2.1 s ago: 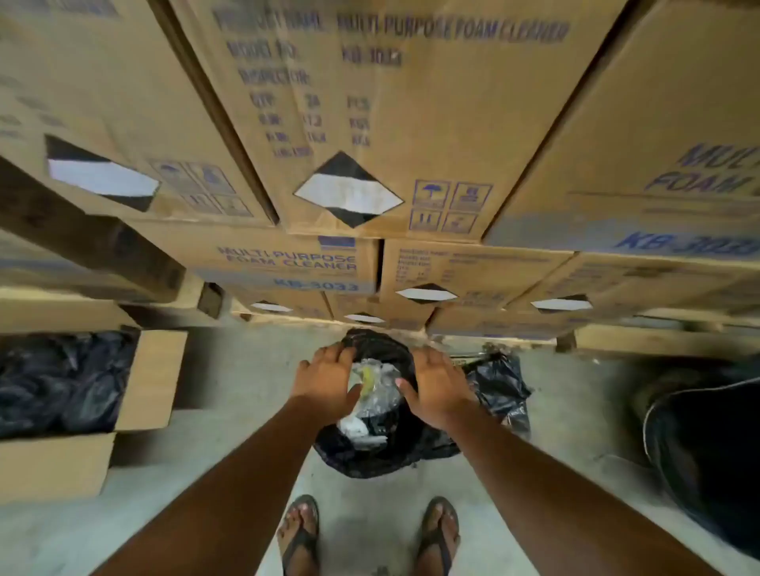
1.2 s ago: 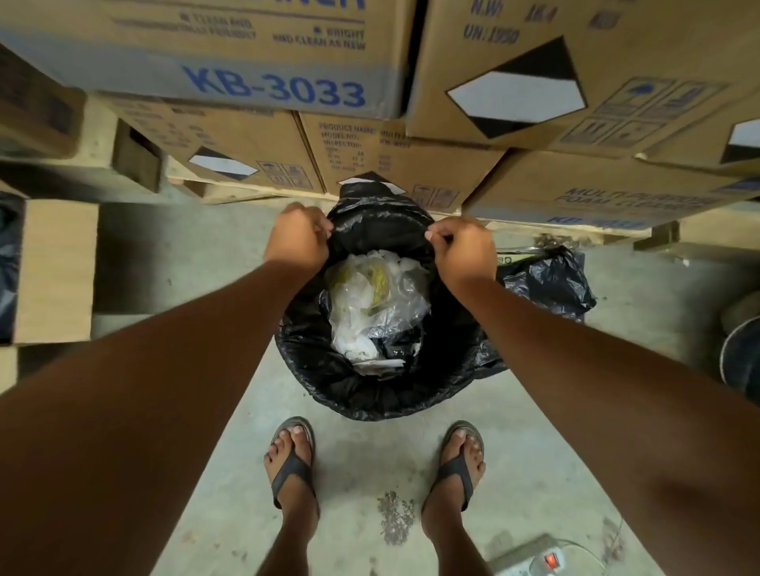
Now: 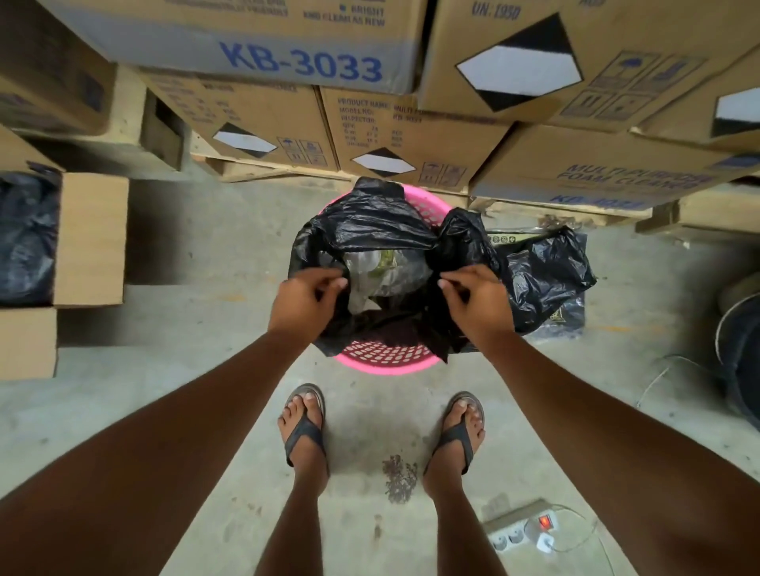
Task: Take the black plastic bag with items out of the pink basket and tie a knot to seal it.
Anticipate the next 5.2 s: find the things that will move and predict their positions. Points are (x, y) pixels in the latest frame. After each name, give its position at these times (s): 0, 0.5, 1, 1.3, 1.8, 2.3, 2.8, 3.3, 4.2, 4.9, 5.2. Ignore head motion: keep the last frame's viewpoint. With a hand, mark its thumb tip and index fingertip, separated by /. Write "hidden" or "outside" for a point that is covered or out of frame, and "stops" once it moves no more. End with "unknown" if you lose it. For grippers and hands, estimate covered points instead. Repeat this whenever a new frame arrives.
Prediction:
left hand: (339, 280)/(339, 273) (331, 297)/(329, 284) (309, 295)/(288, 283) (308, 276)/(301, 285) (358, 269)/(358, 263) (364, 221)/(370, 216) (367, 251)/(369, 249) (374, 260)/(368, 254) (389, 267)/(383, 250) (363, 244)/(362, 227) (369, 249)/(368, 244)
right hand: (447, 283)/(447, 272) (449, 296)/(448, 282) (468, 287)/(489, 265) (468, 276)/(498, 249) (453, 262)/(456, 264) (437, 235)/(432, 212) (408, 241)/(412, 227) (393, 253)/(389, 238) (412, 246)/(410, 242) (397, 259)/(392, 241) (405, 263)/(406, 248)

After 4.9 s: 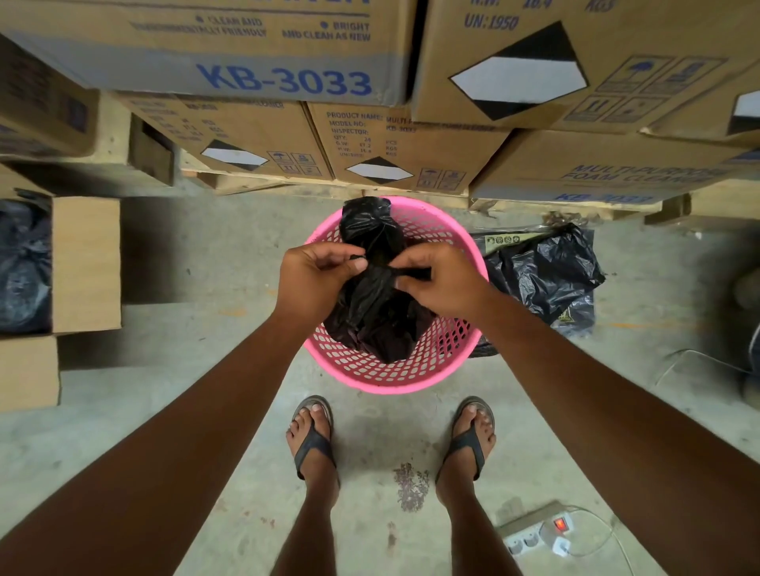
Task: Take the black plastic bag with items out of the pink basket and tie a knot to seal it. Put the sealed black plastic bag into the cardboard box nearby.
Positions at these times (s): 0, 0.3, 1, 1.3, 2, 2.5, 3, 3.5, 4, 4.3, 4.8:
filled black plastic bag: (378, 295) (382, 297) (378, 297) (376, 288) (378, 304) (358, 315) hidden outside (13, 254) stops
left hand: (361, 267)/(359, 250) (368, 271)/(366, 266) (373, 272)/(363, 253) (339, 263)/(341, 256) (375, 266)/(374, 251) (298, 287)/(293, 269) outside outside outside outside (572, 280)/(547, 257)
right hand: (397, 281)/(391, 262) (406, 285)/(406, 269) (395, 282)/(395, 263) (409, 275)/(410, 267) (376, 284)/(384, 241) (389, 281)/(387, 262) unknown

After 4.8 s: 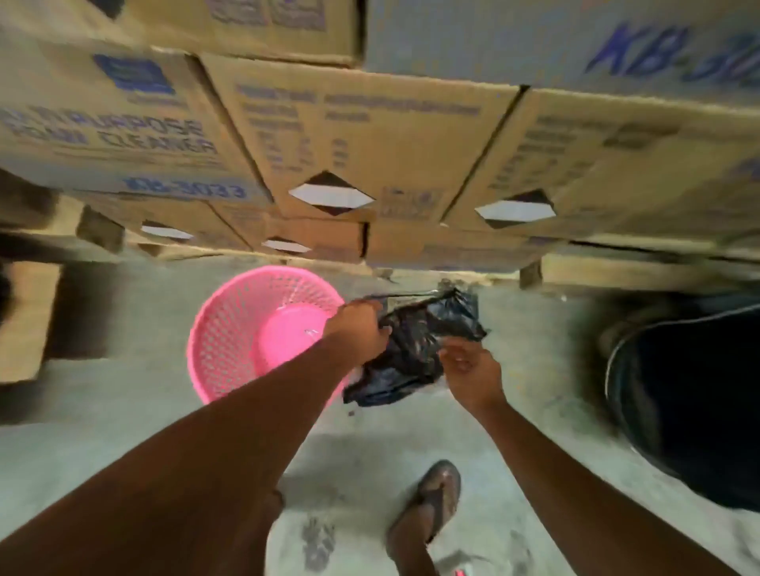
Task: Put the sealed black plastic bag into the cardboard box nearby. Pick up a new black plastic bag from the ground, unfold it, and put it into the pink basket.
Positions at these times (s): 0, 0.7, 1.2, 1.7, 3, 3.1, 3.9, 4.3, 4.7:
empty black plastic bag: (413, 344) (428, 347) (437, 361) (319, 392) (268, 370) (298, 382) (278, 371) (282, 372) (278, 357)
left hand: (388, 329)/(379, 313) (424, 356)/(420, 336) (434, 369)/(436, 337) (319, 368)/(313, 342) (160, 348)/(170, 351) (247, 334)/(256, 339) (246, 327)/(253, 316) (223, 352)/(220, 341) (215, 322)/(239, 315)
right hand: (429, 365)/(437, 358) (422, 356)/(433, 352) (450, 379)/(452, 358) (340, 371)/(337, 346) (305, 355)/(330, 361) (304, 356)/(328, 366) (272, 363)/(290, 331) (322, 354)/(317, 334) (321, 338)/(300, 335)

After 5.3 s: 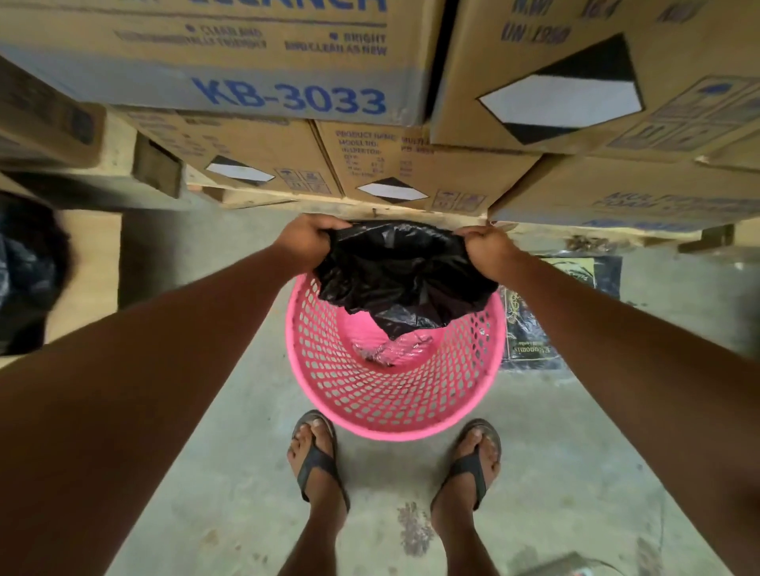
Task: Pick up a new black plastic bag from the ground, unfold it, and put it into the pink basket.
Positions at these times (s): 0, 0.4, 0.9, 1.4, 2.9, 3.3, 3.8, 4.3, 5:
empty black plastic bag: (401, 271) (399, 275) (395, 274) (397, 319) (377, 321) (357, 327) (352, 332) (343, 341) (338, 335)
left hand: (320, 243)/(348, 235) (271, 263)/(273, 281) (328, 300)/(344, 291) (306, 423)/(317, 398) (316, 441)/(329, 434) (302, 440)/(305, 434) (297, 374)/(268, 358) (241, 335)/(243, 332) (229, 328)/(210, 322)
right hand: (466, 240)/(450, 244) (508, 246)/(494, 260) (443, 324)/(438, 279) (457, 431)/(463, 427) (442, 454)/(435, 390) (451, 493)/(427, 424) (336, 348)/(321, 339) (262, 283)/(266, 281) (286, 283)/(277, 278)

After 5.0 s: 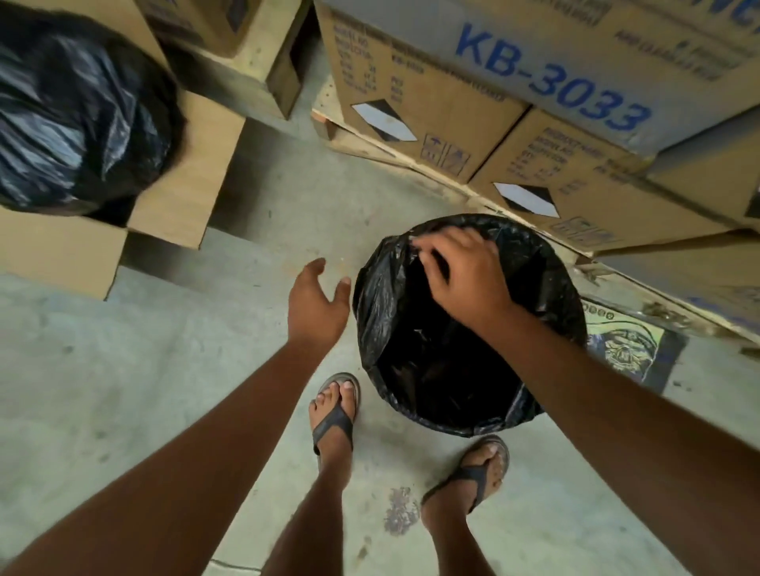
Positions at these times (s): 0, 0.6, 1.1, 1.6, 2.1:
empty black plastic bag: (463, 327) (473, 317) (476, 320) (484, 320) (463, 317)
left hand: (346, 277)/(322, 263) (484, 428)/(500, 372) (474, 418)/(505, 368) (516, 400)/(503, 337) (398, 355)/(399, 324)
right hand: (429, 257)/(418, 248) (589, 390)/(582, 369) (588, 382)/(591, 373) (633, 337)/(636, 317) (503, 375)/(512, 344)

